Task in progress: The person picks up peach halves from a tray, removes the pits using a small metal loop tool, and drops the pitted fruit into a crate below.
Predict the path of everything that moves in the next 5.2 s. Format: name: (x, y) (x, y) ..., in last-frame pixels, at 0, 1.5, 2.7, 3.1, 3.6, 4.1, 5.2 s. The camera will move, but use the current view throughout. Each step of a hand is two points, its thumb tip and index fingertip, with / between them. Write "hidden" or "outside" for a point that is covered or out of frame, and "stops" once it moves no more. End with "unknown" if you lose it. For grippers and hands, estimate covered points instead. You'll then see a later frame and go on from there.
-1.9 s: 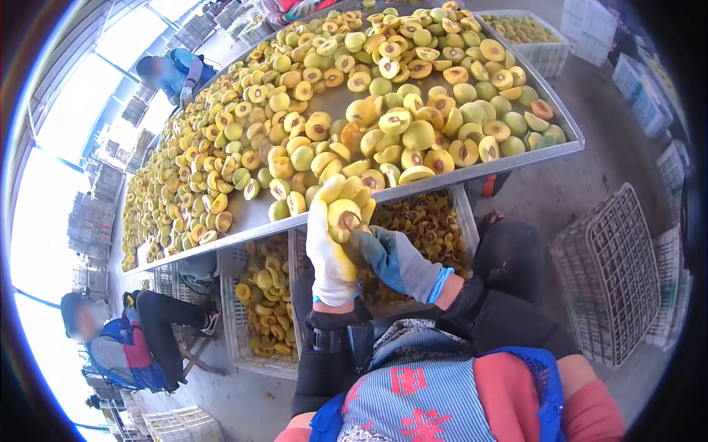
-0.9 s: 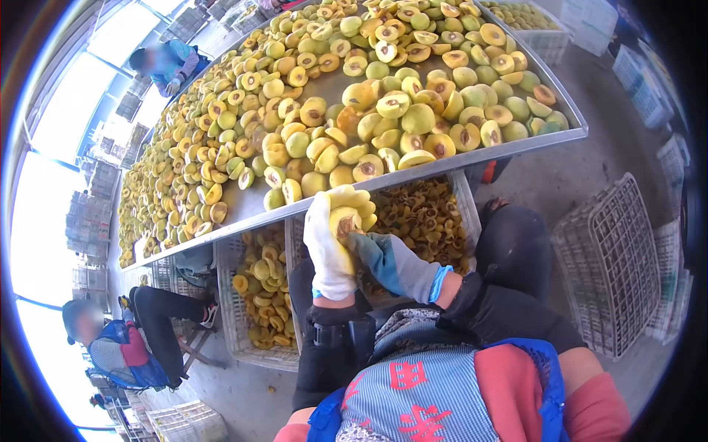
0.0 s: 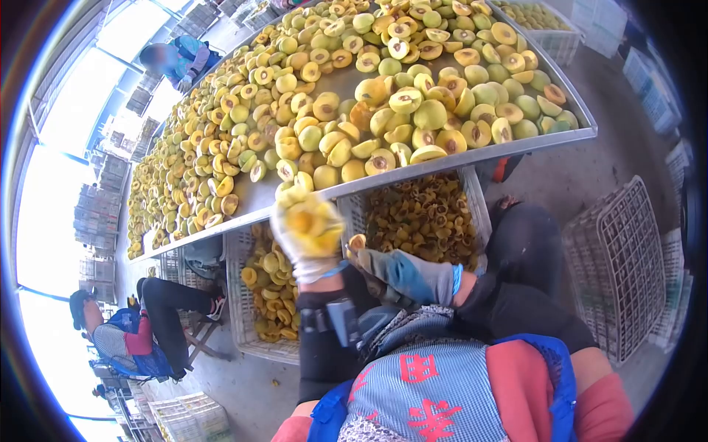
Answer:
small metal loop pitting tool: (356, 246) (370, 211) hidden hidden (390, 229) (382, 204) (372, 220)
yellow peach half: hidden (355, 201) (362, 251) (356, 231) hidden hidden hidden
yellow peach half: hidden hidden hidden hidden hidden (332, 143) (359, 210)
left hand: (284, 195)/(291, 204) (332, 180)/(350, 170) (343, 219)/(370, 246) (318, 197)/(341, 208) (230, 244)/(224, 244) (332, 132)/(329, 123) (349, 195)/(361, 183)
right hand: (364, 250)/(380, 282) (365, 218)/(359, 222) (367, 262)/(354, 240) (391, 258)/(376, 239) (383, 237)/(399, 236) (378, 214)/(389, 213) (365, 229)/(360, 238)

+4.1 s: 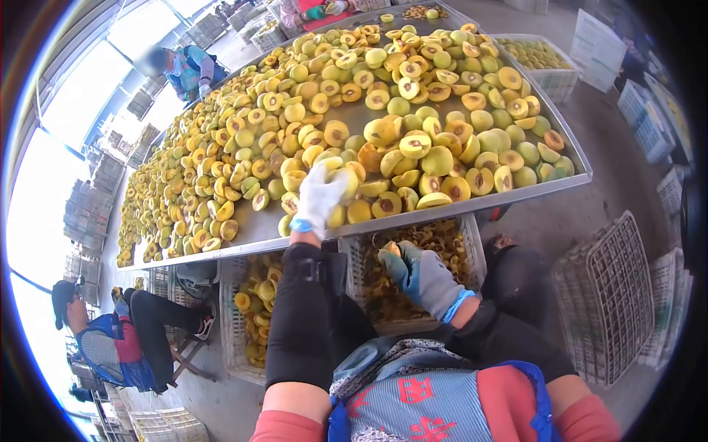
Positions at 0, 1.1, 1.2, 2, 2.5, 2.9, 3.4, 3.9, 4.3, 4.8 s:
small metal loop pitting tool: (389, 248) (379, 263) (378, 265) (373, 270) (378, 268) (374, 274) (372, 274) (389, 257) (393, 247) (385, 248)
yellow peach half: (341, 182) (370, 254) (368, 256) (369, 258) (375, 255) (377, 264) (368, 261) hidden hidden hidden
yellow peach half: hidden (337, 219) (337, 219) (337, 219) (337, 219) (337, 219) (337, 219) (337, 219) (334, 205) (358, 238)
left hand: (342, 172)/(339, 161) (362, 241)/(373, 228) (363, 245)/(371, 229) (343, 234)/(370, 232) (352, 226)/(388, 238) (362, 229)/(386, 250) (339, 229)/(365, 236) (281, 223)/(273, 211) (342, 205)/(331, 184) (349, 222)/(353, 206)
right hand: (386, 258)/(395, 256) (374, 272)/(366, 279) (375, 273)/(362, 277) (372, 273)/(365, 288) (384, 263)/(380, 305) (384, 272)/(389, 315) (375, 299)/(368, 305) (384, 267)/(391, 267) (389, 258)/(397, 257) (380, 259)/(375, 257)

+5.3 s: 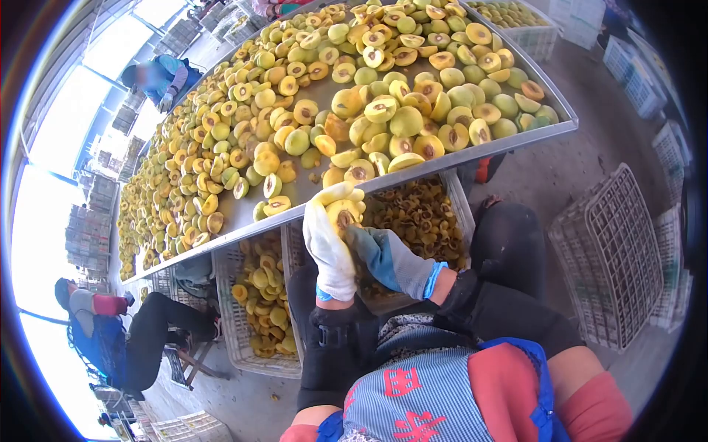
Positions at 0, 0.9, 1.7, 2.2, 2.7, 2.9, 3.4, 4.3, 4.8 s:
small metal loop pitting tool: (351, 225) (343, 243) (363, 234) (367, 215) (362, 195) (351, 214) (355, 221) (360, 232) (350, 237)
yellow peach half: (343, 215) (349, 230) (238, 263) hidden hidden hidden hidden hidden hidden
yellow peach half: (267, 162) (267, 162) (267, 162) (261, 160) (289, 178) (322, 200) (331, 218) (344, 230) (347, 220)
left hand: (316, 203)/(341, 190) (332, 204)/(366, 217) (221, 252)/(219, 243) (262, 152)/(247, 150) (266, 173)/(278, 158) (319, 190)/(321, 167) (335, 210)/(334, 189) (333, 205)/(348, 200) (339, 209)/(350, 204)
right hand: (348, 238)/(340, 243) (349, 234)/(355, 274) (358, 243)/(369, 241) (363, 226)/(379, 222) (353, 209)/(351, 210) (344, 229)/(350, 226) (349, 232)/(347, 237) (352, 239)/(360, 244) (350, 240)/(345, 262)

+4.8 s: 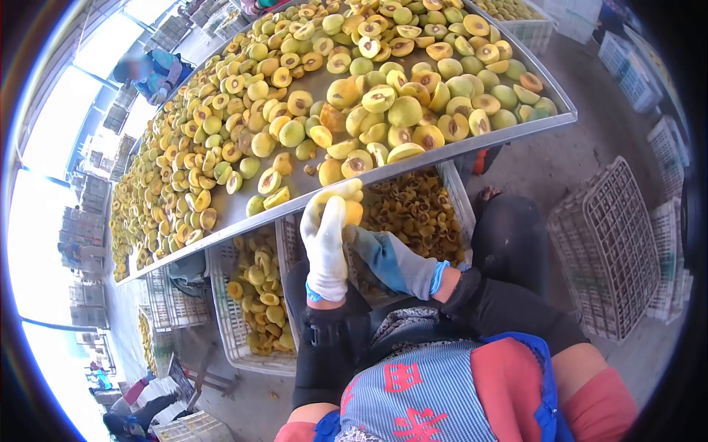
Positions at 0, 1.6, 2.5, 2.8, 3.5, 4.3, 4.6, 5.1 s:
small metal loop pitting tool: (350, 230) (367, 235) (361, 225) (366, 254) (366, 245) (372, 198) (351, 207) (353, 218)
yellow peach half: (347, 212) (220, 283) hidden hidden hidden hidden hidden hidden
yellow peach half: (331, 171) (331, 171) (331, 171) (331, 171) (331, 171) (310, 154) (327, 196) (344, 206)
small yellow peach scrap: hidden (357, 229) (363, 215) hidden hidden hidden hidden hidden
left hand: (339, 201)/(350, 196) (215, 262)/(204, 259) (351, 233)/(352, 205) (353, 230)/(361, 216) (314, 221)/(334, 196) (321, 155)/(307, 141) (294, 179)/(324, 163) (309, 195)/(339, 177)
right hand: (350, 233)/(345, 256) (364, 245)/(369, 242) (365, 230)/(374, 264) (366, 231)/(379, 271) (371, 220)/(378, 265) (368, 209)/(361, 219) (347, 221)/(347, 218) (350, 230)/(341, 237)

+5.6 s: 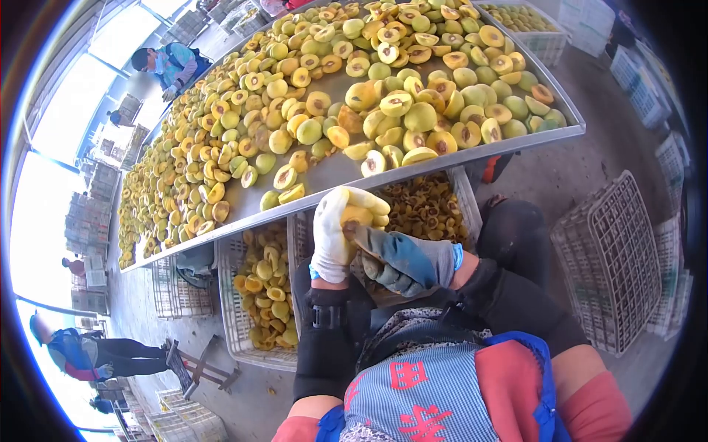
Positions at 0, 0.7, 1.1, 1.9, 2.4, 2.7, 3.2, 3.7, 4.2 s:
small metal loop pitting tool: (352, 232) (387, 230) (379, 222) (360, 207) (355, 218) (355, 227) (357, 212) (357, 233) (370, 224)
yellow peach half: (355, 219) (250, 254) hidden hidden hidden hidden hidden hidden hidden
yellow-green peach half: (310, 131) (310, 131) (305, 142) (290, 176) (335, 211) (338, 220) (329, 224) (333, 219) (356, 220)
left hand: (338, 190)/(368, 202) (237, 237)/(232, 233) (313, 122)/(302, 109) (267, 164)/(291, 148) (303, 187)/(345, 184) (312, 189)/(347, 199) (310, 215)/(330, 207) (321, 213)/(332, 187) (343, 213)/(357, 193)
right hand: (363, 228)/(377, 273) (384, 237)/(398, 240) (375, 231)/(392, 227) (356, 224)/(355, 218) (348, 234)/(355, 226) (349, 241)/(348, 239) (357, 246)/(345, 236) (353, 243)/(341, 239) (367, 241)/(360, 242)

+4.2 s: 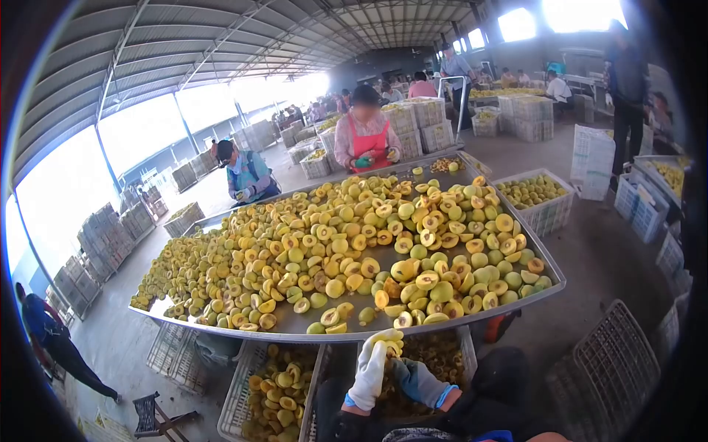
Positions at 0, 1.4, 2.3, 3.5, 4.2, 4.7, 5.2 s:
yellow-green peach half: (391, 348) (381, 362) (384, 363) (377, 356) (376, 356) (384, 354) (390, 355)
left hand: (383, 343)/(393, 334) (372, 342)/(387, 333) (376, 346)/(390, 342) (359, 338)/(370, 327) (359, 341)/(370, 330) (372, 345)/(382, 335) (384, 347)/(392, 340)

